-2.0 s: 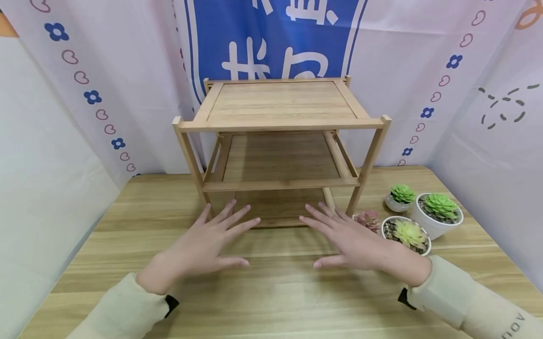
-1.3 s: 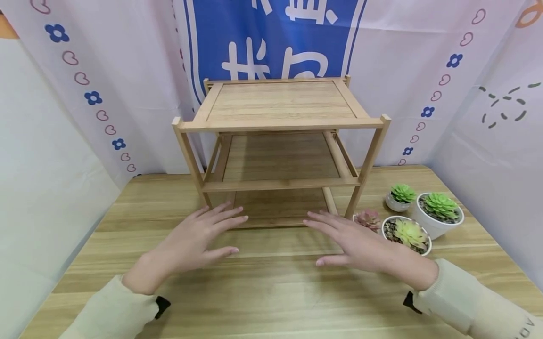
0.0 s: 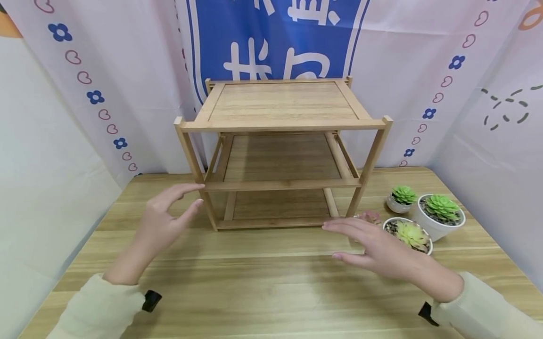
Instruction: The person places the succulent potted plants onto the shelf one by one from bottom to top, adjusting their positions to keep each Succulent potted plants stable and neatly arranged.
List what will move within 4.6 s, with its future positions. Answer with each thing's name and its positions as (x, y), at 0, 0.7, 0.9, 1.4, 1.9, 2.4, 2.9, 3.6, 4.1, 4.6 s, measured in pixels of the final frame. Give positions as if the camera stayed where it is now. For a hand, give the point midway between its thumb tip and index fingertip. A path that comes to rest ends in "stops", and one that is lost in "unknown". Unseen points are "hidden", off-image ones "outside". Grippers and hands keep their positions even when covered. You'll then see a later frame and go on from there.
left hand: (195, 194) (181, 174) (184, 171) (188, 165) stops
right hand: (320, 241) (335, 239) (340, 238) (353, 232) (372, 224) (395, 219) (407, 217) (417, 225) (418, 238) (412, 241)

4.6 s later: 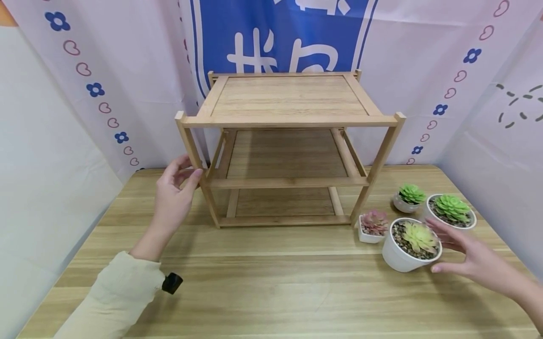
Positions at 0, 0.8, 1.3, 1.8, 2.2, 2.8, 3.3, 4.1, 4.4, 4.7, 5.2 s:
yellow-green succulent in round white pot: (412, 245) (413, 244) (413, 243) (414, 243) (415, 242) (416, 245) (411, 243) (389, 240) (379, 240) (372, 241) (354, 241)
right hand: (420, 243) (408, 241) (408, 240) (408, 239) (407, 239) (406, 235) (401, 233) (379, 231) (367, 231) (362, 233) (347, 233)

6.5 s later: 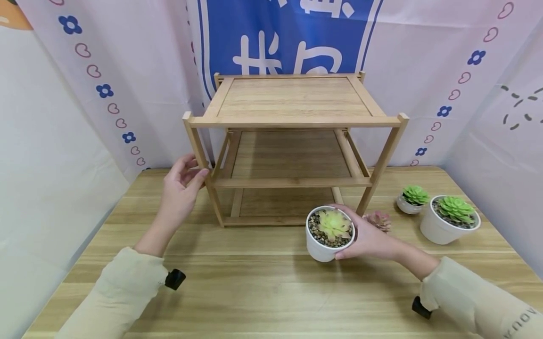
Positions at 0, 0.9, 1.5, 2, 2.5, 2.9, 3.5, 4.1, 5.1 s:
yellow-green succulent in round white pot: (329, 233) (316, 224) (306, 216) (296, 213) (290, 211) (284, 211) (277, 208) (272, 204) (263, 198)
right hand: (323, 229) (309, 222) (300, 214) (291, 211) (284, 209) (277, 209) (270, 205) (265, 198) (253, 193)

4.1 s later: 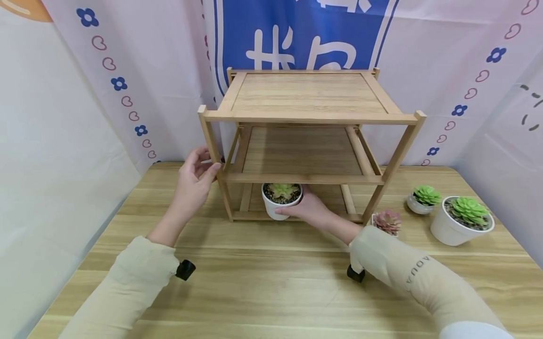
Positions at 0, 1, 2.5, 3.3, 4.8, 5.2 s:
yellow-green succulent in round white pot: (282, 200) (273, 194) stops
right hand: (274, 194) (263, 188) (261, 186) (267, 189) (286, 197) (291, 204)

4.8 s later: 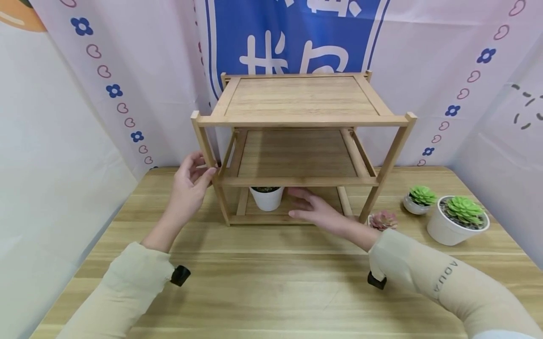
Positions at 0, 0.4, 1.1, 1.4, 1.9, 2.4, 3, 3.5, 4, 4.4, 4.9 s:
right hand: (282, 200) (287, 207) (301, 217) (311, 222) (326, 225) (342, 223) (364, 219) (384, 212) (391, 211) (393, 214) (389, 218)

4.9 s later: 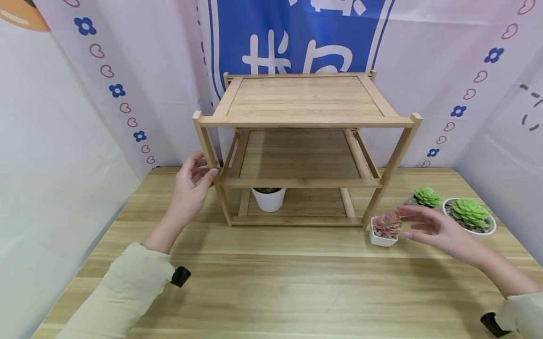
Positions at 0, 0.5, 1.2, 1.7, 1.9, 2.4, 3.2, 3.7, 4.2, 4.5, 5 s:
pink succulent in small square white pot: (385, 229) (385, 229) (385, 229) (386, 229) (386, 229) (386, 230) (389, 230) (387, 233) (384, 234) (380, 234) (376, 234)
right hand: (393, 220) (389, 224) (384, 225) (377, 228) (376, 227) (375, 228) (377, 228) (375, 230) (372, 230) (368, 231) (361, 229)

